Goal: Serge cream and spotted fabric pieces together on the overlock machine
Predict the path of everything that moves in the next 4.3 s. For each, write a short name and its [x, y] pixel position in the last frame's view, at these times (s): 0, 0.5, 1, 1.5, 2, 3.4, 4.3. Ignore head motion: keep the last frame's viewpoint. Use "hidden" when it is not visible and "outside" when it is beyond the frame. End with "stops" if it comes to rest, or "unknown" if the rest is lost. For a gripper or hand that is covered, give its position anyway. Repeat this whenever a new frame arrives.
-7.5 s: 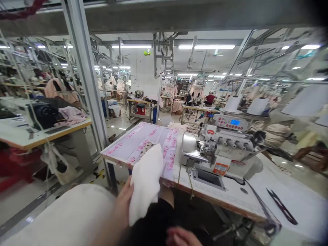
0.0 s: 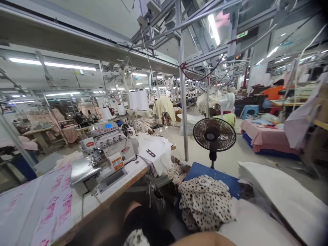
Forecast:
cream and spotted fabric piece: hidden outside outside outside outside [86, 206] [83, 213]

